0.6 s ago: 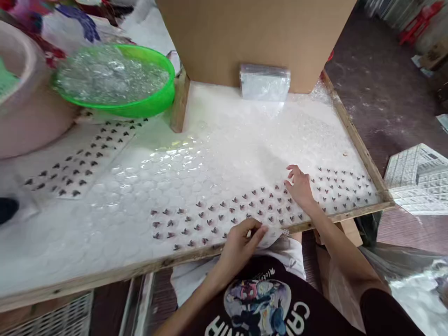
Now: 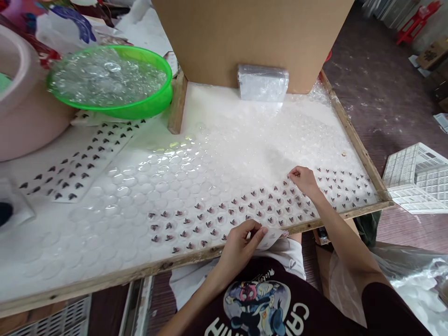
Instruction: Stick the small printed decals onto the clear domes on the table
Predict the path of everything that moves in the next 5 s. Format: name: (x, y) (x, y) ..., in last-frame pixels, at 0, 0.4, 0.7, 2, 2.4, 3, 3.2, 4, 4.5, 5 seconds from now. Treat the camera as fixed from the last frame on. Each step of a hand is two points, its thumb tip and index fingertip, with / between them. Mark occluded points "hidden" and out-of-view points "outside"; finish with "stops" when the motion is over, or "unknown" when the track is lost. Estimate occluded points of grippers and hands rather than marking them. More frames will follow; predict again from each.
white decal backing strip: (270, 238) (260, 231) (254, 234) (269, 241) (273, 240) (276, 242) (274, 240) (275, 239) (274, 238) (271, 234)
small printed decal: hidden hidden hidden (282, 220) (289, 214) (301, 172) (297, 170) (295, 170) (295, 170) hidden
small printed decal: hidden hidden hidden hidden hidden (311, 156) (305, 155) (302, 164) (301, 165) (295, 169)
left hand: (264, 228)/(260, 240) (257, 222)/(258, 228) (252, 217)/(254, 216) (270, 222)/(261, 238) (272, 224)/(262, 240) (275, 230)/(264, 245) (274, 229)/(261, 245) (274, 229)/(263, 244) (274, 228)/(262, 242) (267, 219)/(259, 233)
right hand: (290, 175)/(290, 178) (292, 175)/(293, 174) (271, 209)/(264, 202) (284, 220)/(285, 222) (288, 219)/(288, 215) (304, 173)/(313, 160) (299, 168)/(305, 157) (305, 164)/(304, 166) (302, 167)/(301, 165) (285, 204)/(281, 197)

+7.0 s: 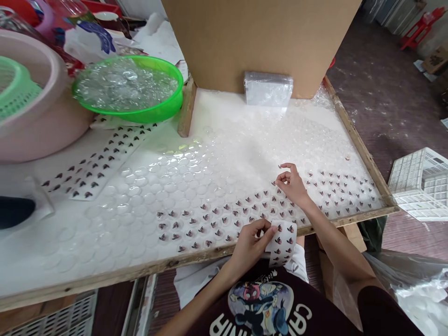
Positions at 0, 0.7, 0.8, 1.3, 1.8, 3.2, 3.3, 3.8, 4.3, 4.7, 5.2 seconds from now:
white decal backing strip: (281, 244) (280, 241) (279, 241) (280, 240) (275, 234) (277, 235) (278, 242) stops
small printed decal: hidden hidden hidden hidden hidden (279, 208) (296, 191) (310, 164) (330, 157) (324, 163) (323, 165)
right hand: (278, 182)/(282, 168) (277, 182)/(274, 171) (282, 175)/(280, 170) (283, 177)/(281, 179) (284, 176)/(284, 177) (280, 207)/(284, 201) (297, 189)/(303, 179) (313, 163)/(320, 153) (330, 157)/(329, 156) (325, 164)/(324, 166) (326, 164)/(325, 165)

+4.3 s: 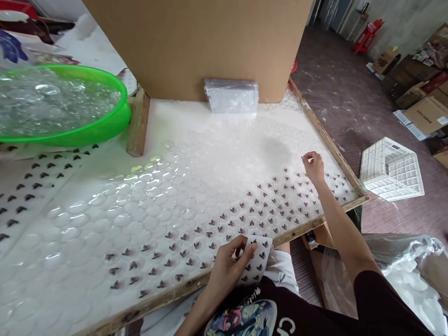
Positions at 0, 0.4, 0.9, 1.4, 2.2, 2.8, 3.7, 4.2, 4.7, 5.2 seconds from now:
white decal backing strip: (255, 259) (257, 259) (256, 259) (250, 257) (250, 256) (257, 266) (258, 267) (256, 271) (258, 267) (257, 264)
small printed decal: (303, 160) (299, 166) (298, 168) hidden hidden hidden hidden hidden hidden hidden
small printed decal: hidden hidden hidden hidden (257, 227) (266, 215) (307, 168) (308, 168) (308, 169) hidden
left hand: (254, 244)/(246, 260) (256, 245)/(248, 260) (253, 245)/(247, 261) (248, 236)/(242, 251) (244, 234)/(239, 249) (257, 240)/(250, 255) (258, 239)/(251, 256) (256, 241)/(248, 258) (257, 239)/(250, 255) (255, 237)/(249, 254)
right hand: (303, 160)/(302, 159) (300, 167)/(299, 168) (301, 166)/(299, 168) (256, 235)/(259, 237) (259, 227)/(261, 229) (267, 216)/(270, 211) (310, 169)/(312, 159) (310, 165)/(316, 159) (315, 166)/(314, 167) (305, 170)/(303, 173)

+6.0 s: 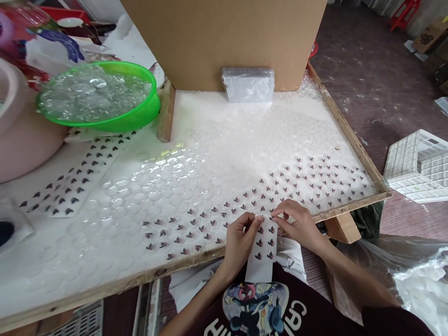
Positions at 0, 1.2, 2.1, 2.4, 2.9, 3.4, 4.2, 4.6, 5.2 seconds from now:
white decal backing strip: (263, 250) (269, 244) (269, 243) (269, 243) (267, 241) (262, 244) (267, 242) stops
small printed decal: (272, 217) (339, 154) (346, 157) (345, 157) hidden hidden hidden hidden hidden
small printed decal: hidden hidden hidden hidden hidden (273, 213) (357, 157) (355, 160) (362, 158)
left hand: (262, 217)/(258, 229) (272, 222)/(265, 234) (270, 222)/(264, 234) (271, 221)/(264, 234) (266, 218)/(260, 230) (262, 217)/(260, 228) (270, 221)/(265, 232) stops
right hand: (275, 218)/(272, 218) (340, 155)/(348, 145) (347, 157)/(346, 159) (345, 158)/(348, 155) (277, 221)/(277, 213) (277, 213)/(276, 214) (357, 156)/(370, 148) (357, 160)/(365, 150) (367, 161)/(363, 160)

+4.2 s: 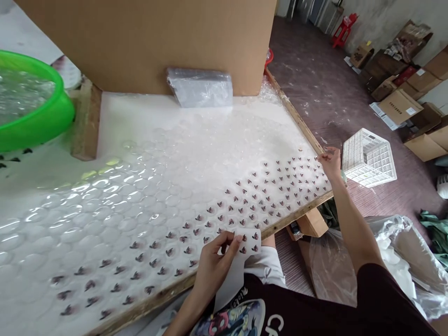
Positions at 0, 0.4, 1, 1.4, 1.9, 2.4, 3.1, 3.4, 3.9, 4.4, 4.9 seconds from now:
small printed decal: hidden hidden hidden hidden hidden hidden (238, 233) (248, 186) (232, 176) (230, 178) (224, 184)
left hand: (240, 237)/(235, 251) (241, 236)/(237, 249) (241, 236)/(236, 251) (241, 236)/(236, 252) (237, 237)/(233, 251) (236, 236)/(238, 235) (236, 236)/(234, 248) (235, 238)/(235, 251) (231, 241)/(232, 253) stops
right hand: (317, 157)/(326, 149) (319, 160)/(324, 151) (327, 160)/(323, 160) (323, 161)/(320, 163) (319, 160)/(317, 161) (246, 231)/(250, 234) (241, 233)/(241, 216) (250, 186)/(259, 174) (235, 175)/(236, 164) (235, 176)/(230, 167) (227, 183)/(225, 185)

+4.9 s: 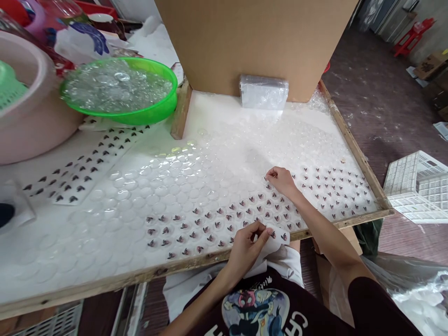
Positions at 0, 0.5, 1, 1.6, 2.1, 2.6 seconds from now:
white decal backing strip: (270, 245) (266, 243) (261, 245) stops
small printed decal: (283, 236) (281, 231) (275, 223) (276, 217) (272, 196) (258, 187)
left hand: (270, 229)/(267, 241) (266, 225)/(265, 237) (266, 224)/(266, 218) (261, 221)/(258, 232) (262, 224)/(257, 238) (262, 226)/(257, 241)
right hand: (268, 177)/(267, 179) (268, 176)/(266, 174) (275, 224)/(276, 227) (279, 215)/(280, 219) (272, 197)/(280, 185) (262, 185)/(259, 175)

